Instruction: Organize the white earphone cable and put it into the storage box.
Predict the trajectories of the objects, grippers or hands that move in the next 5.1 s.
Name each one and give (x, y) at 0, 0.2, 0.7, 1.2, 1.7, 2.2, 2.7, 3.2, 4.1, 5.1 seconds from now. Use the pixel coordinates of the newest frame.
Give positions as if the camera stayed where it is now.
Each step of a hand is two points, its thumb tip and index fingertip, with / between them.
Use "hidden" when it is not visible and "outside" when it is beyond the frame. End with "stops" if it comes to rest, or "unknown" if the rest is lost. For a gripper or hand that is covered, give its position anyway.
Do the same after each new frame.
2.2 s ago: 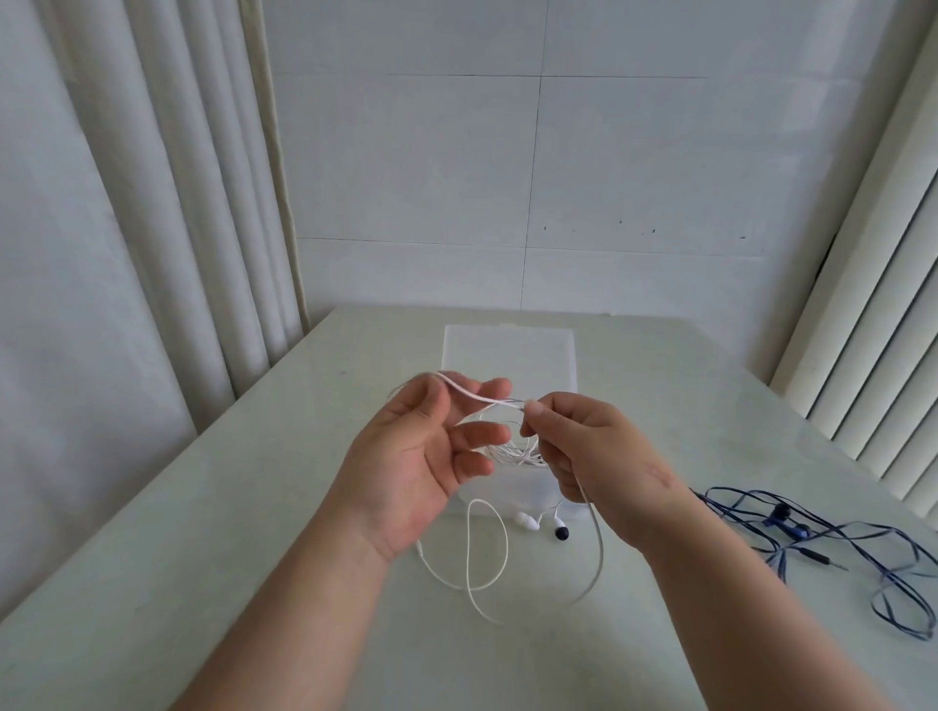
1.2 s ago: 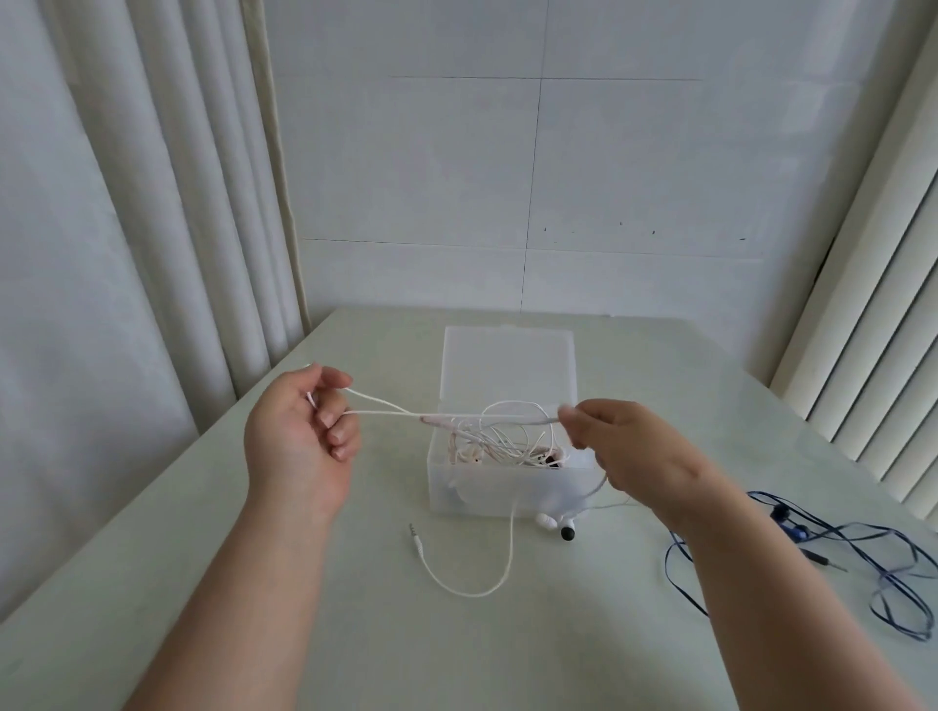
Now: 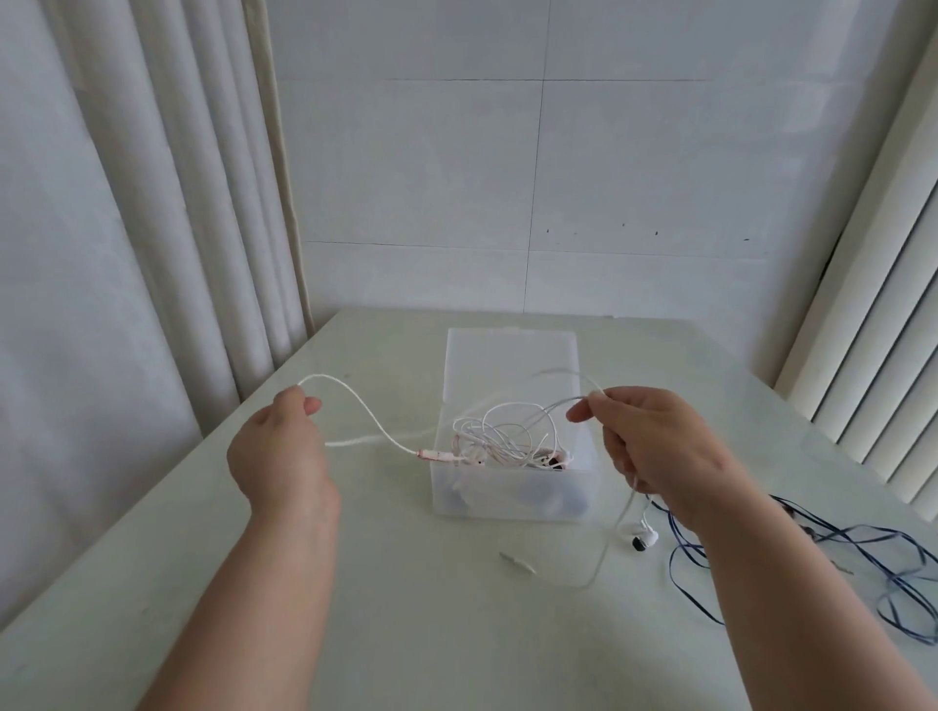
white earphones with cable: (454, 447) (462, 440) (472, 397) (474, 421) (492, 429) (496, 421) (471, 423) (480, 428) (489, 512) (472, 468)
left hand: (294, 398)/(313, 401) (332, 385)/(344, 400) (303, 377)/(283, 358) (323, 369)/(275, 339) (472, 409)/(475, 376) (427, 384)/(433, 394) (297, 371)/(299, 355) (290, 388)/(282, 375) (375, 426)/(362, 410) (489, 412)/(481, 424)
right hand: (592, 399)/(571, 425) (570, 412)/(556, 445) (620, 390)/(627, 414) (597, 407)/(586, 419) (542, 415)/(524, 443) (546, 426)/(543, 457) (614, 381)/(612, 411) (659, 356)/(651, 390) (583, 385)/(575, 427) (528, 415)/(513, 442)

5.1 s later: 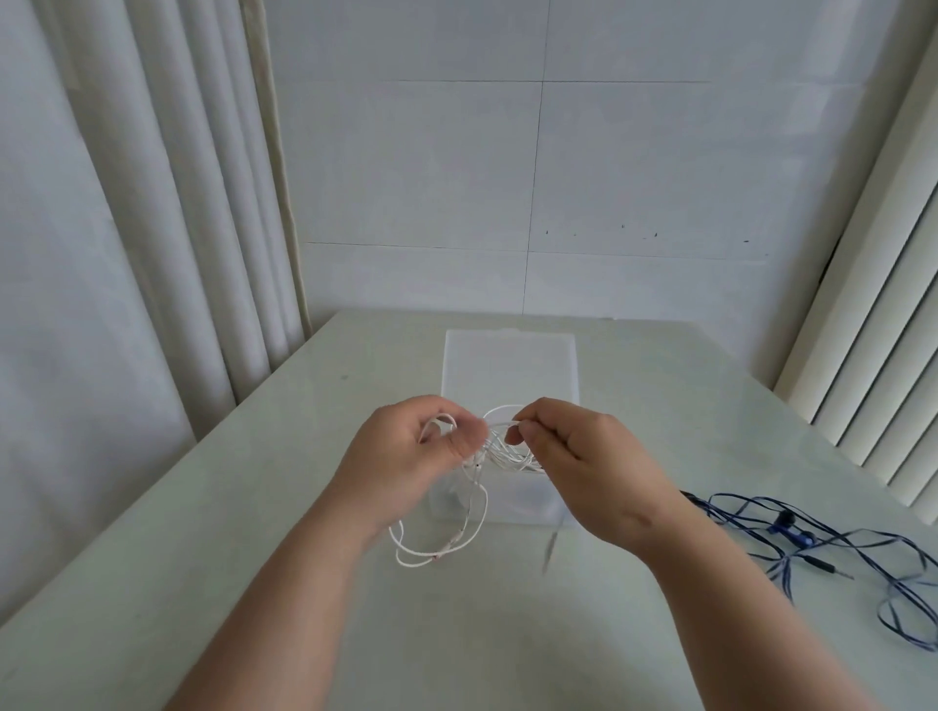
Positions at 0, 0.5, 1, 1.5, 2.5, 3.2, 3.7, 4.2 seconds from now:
white earphones with cable: (469, 472) (467, 464) (470, 476) (466, 491) (485, 470) (494, 441) (492, 451) (489, 432)
left hand: (486, 416)/(479, 427) (452, 419)/(440, 444) (433, 413)/(437, 421) (452, 431)/(450, 414) (495, 467)/(507, 470) (499, 451)/(507, 464) (483, 430)/(480, 454) (460, 427)/(464, 450)
right hand: (526, 418)/(510, 446) (518, 424)/(528, 456) (539, 423)/(539, 465) (511, 429)/(498, 433) (540, 448)/(555, 441) (542, 419)/(568, 440) (511, 444)/(504, 478) (530, 433)/(529, 466)

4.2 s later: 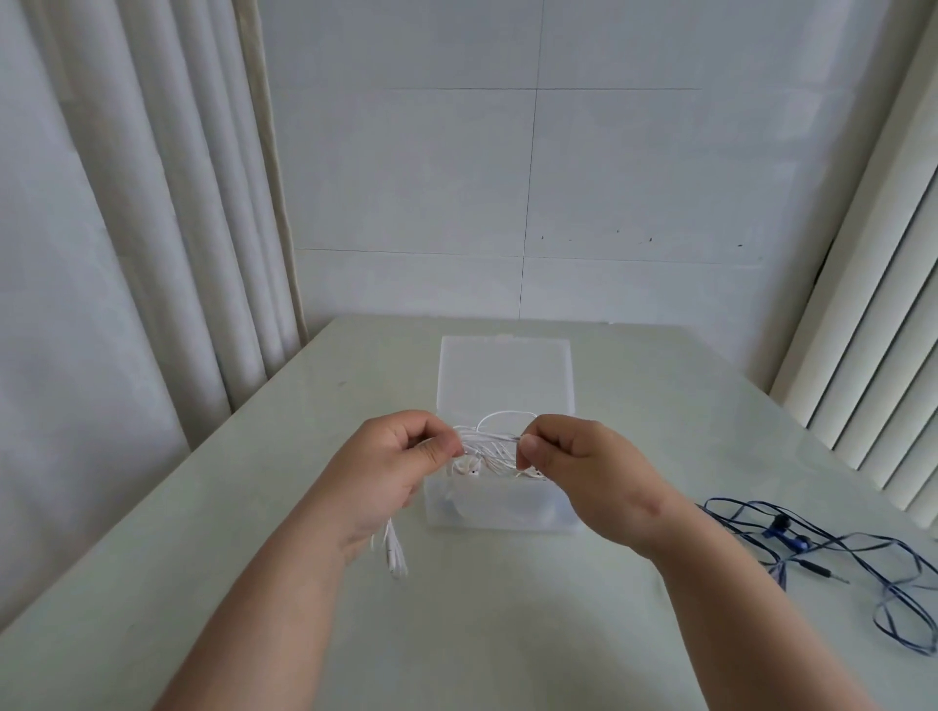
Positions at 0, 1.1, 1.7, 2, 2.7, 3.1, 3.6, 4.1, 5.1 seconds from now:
white earphones with cable: (484, 438) (454, 435) (449, 440) (445, 444) (479, 422) (497, 415) (485, 450) (499, 452) (491, 442)
left hand: (455, 434)/(458, 458) (418, 387)/(426, 422) (395, 375)/(418, 410) (396, 378)/(420, 410) (423, 378)/(435, 400) (444, 401)/(462, 415) (459, 437)/(445, 389) (471, 452)/(483, 446) (510, 450)/(524, 434)
right hand: (525, 440)/(524, 473) (521, 440)/(508, 468) (445, 493)/(471, 474) (441, 500)/(472, 495) (522, 420)/(517, 442) (533, 396)/(535, 414) (532, 459)/(543, 476) (518, 434)/(509, 433) (598, 424)/(576, 427)

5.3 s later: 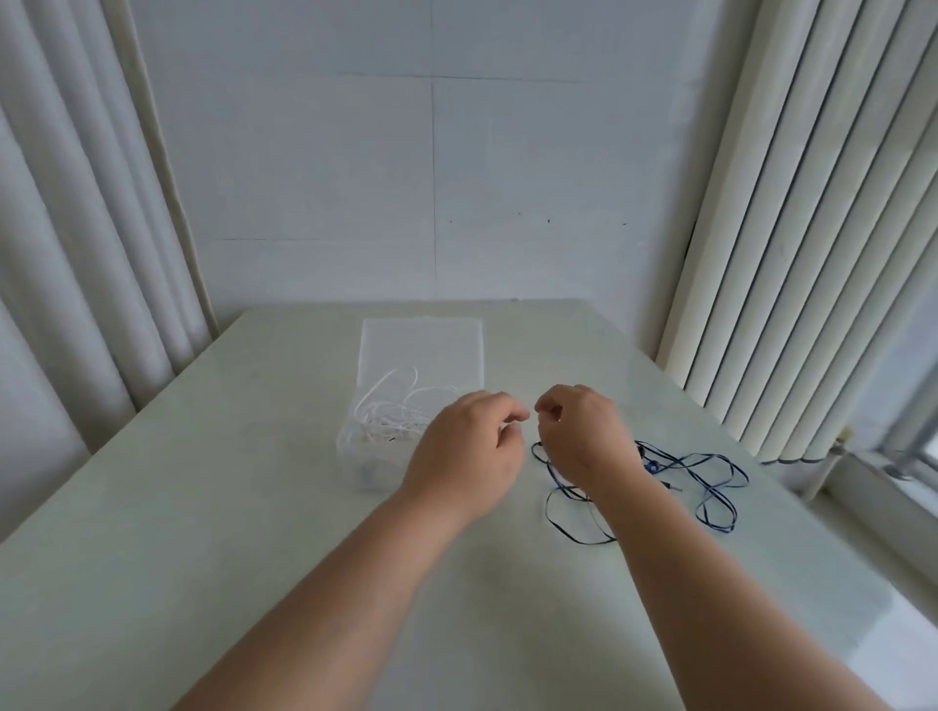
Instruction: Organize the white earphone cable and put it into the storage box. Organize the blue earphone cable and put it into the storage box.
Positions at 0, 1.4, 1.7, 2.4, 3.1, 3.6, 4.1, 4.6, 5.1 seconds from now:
blue earphones with cable: (657, 481) (421, 528) (411, 528) (435, 523) (432, 507) (433, 501) (438, 498) (432, 510) (401, 474)
left hand: (508, 423)/(523, 413) (376, 508)/(396, 490) (357, 502)/(375, 495) (427, 481)/(382, 483) (387, 430)/(390, 417) (398, 407)/(399, 422) (392, 417)/(406, 421) (421, 423)/(426, 440) (268, 372)/(291, 381)
right hand: (553, 408)/(537, 406) (430, 509)/(419, 505) (406, 485)/(394, 478) (469, 509)/(478, 485) (457, 410)/(445, 410) (453, 385)/(445, 386) (473, 389)/(463, 391) (432, 403)/(431, 406) (501, 347)/(499, 379)

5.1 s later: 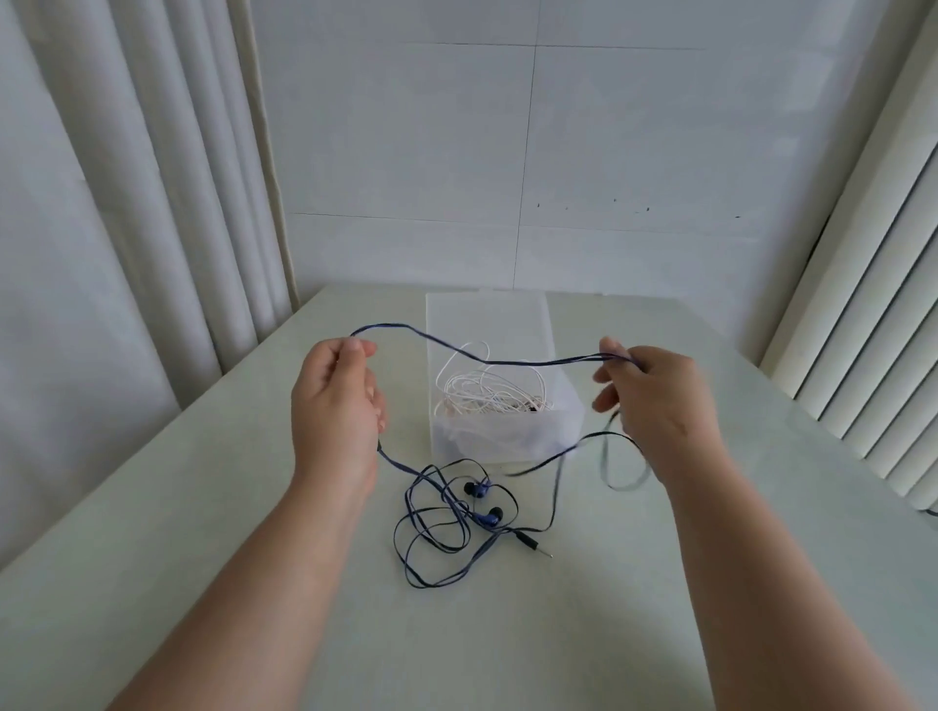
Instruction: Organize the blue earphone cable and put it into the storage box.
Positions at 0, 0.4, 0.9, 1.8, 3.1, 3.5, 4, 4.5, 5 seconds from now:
blue earphones with cable: (491, 476) (481, 496) (477, 499) (502, 484) (449, 498) (492, 476) (494, 471) (492, 477) (493, 490)
left hand: (351, 347)/(374, 358) (393, 361)/(414, 374) (445, 395)/(451, 418) (504, 431)/(501, 453) (346, 335)/(359, 353) (296, 367)/(312, 366) (329, 361)/(348, 360) (401, 380)/(419, 360) (440, 391)/(446, 376)
right hand: (606, 342)/(598, 379) (538, 446)/(546, 420) (540, 538)/(554, 539) (540, 454)/(552, 457) (462, 497)/(466, 504) (553, 367)/(558, 400) (600, 326)/(587, 342) (575, 353)/(569, 368) (546, 379)/(533, 375)

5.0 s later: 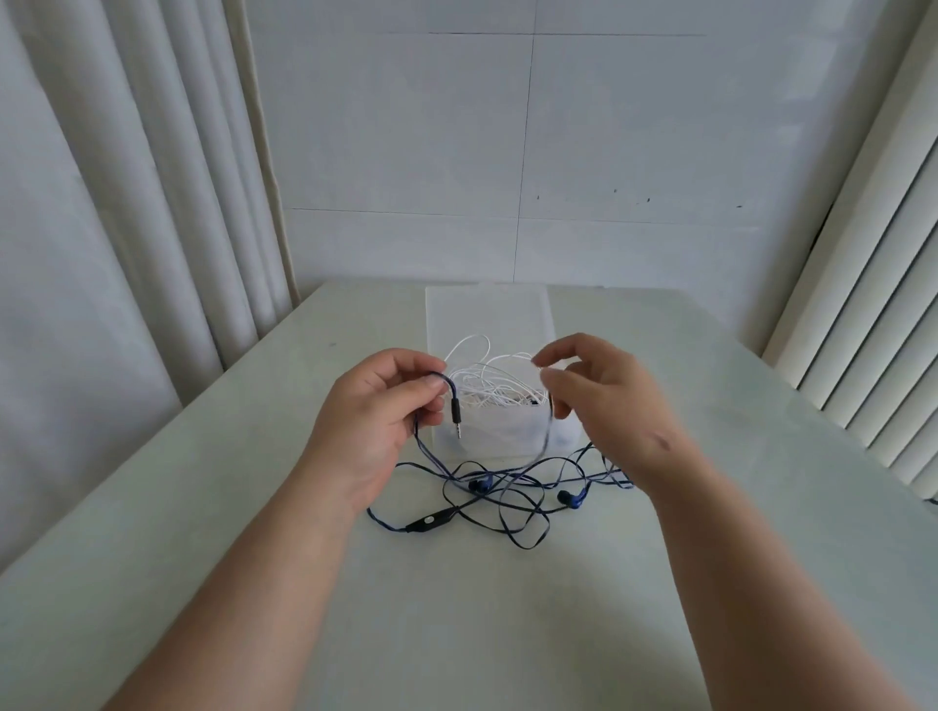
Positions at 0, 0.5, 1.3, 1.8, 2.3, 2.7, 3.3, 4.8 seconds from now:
left hand: (441, 385)/(446, 369) (455, 392)/(451, 373) (297, 326)/(320, 320) (388, 375)/(364, 400) (407, 346)/(419, 378) (409, 390)/(402, 342) (376, 335)/(396, 363) (439, 366)/(443, 399)
right hand: (547, 372)/(534, 368) (513, 370)/(511, 387) (560, 358)/(587, 437) (546, 346)/(532, 374) (536, 362)/(535, 397) (533, 363)/(531, 387) (558, 419)/(517, 399) (529, 380)/(537, 368)

